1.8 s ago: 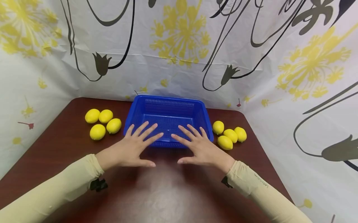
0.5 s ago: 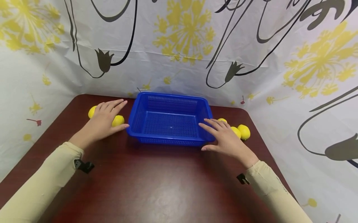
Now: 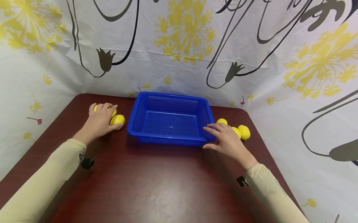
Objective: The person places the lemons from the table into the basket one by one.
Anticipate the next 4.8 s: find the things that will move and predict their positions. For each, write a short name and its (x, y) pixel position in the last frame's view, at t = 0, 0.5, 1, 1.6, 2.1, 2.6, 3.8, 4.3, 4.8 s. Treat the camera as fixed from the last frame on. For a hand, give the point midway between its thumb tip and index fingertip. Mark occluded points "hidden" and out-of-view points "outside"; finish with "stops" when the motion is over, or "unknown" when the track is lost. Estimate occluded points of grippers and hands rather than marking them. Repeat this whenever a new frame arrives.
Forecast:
yellow lemon: (117, 121) (117, 121) (117, 121) (119, 121) (119, 121) (119, 120) (125, 97) (139, 92) (151, 90)
left hand: (122, 115) (122, 120) (122, 121) (121, 122) (121, 123) (121, 121) (128, 99) (142, 94) (154, 92)

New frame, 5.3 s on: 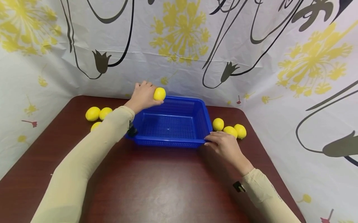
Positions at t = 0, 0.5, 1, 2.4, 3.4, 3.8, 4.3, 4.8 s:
yellow lemon: (159, 94) (169, 97) (178, 101) (191, 104) (191, 112) stops
left hand: (163, 97) (173, 100) (182, 103) (193, 106) (193, 114) (192, 117) stops

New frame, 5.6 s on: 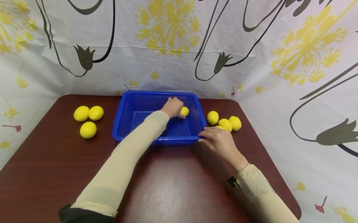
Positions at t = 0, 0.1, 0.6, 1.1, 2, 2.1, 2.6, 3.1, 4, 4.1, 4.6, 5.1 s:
left hand: (186, 114) (186, 114) (183, 107) (180, 96) (160, 94) (157, 93) (143, 93) (131, 91) (114, 101) (112, 102) (105, 110) (99, 119)

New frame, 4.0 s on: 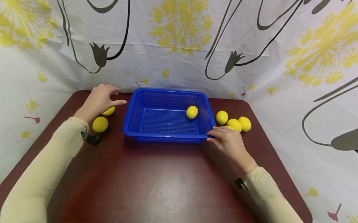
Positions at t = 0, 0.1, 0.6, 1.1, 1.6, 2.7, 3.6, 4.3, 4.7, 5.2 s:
yellow lemon: (100, 125) (100, 125) (100, 125) (100, 125) (100, 125) (102, 124) (104, 124) (105, 124) (105, 122) (107, 115)
left hand: (126, 97) (124, 98) (117, 106) (111, 114) (106, 123) (106, 126) (108, 126) (109, 126) (109, 125) (110, 116)

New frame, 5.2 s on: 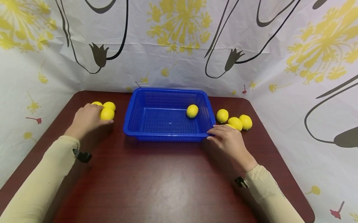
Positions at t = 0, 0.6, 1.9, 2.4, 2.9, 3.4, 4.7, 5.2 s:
yellow lemon: (107, 115) (107, 103) (116, 93) (125, 90) (133, 89) (140, 87) (158, 88) (166, 90)
left hand: (111, 116) (111, 104) (122, 96) (131, 93) (140, 91) (144, 90) (163, 91) (170, 94)

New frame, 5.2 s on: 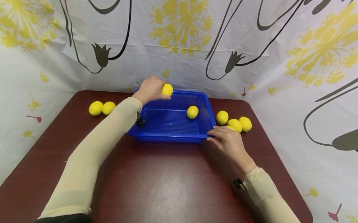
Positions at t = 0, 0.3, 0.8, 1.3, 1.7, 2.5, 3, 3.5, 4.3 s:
yellow lemon: (167, 90) (172, 93) (177, 97) (181, 100) (182, 104) (182, 107) stops
left hand: (171, 95) (175, 97) (181, 100) (184, 104) (185, 107) (185, 109) stops

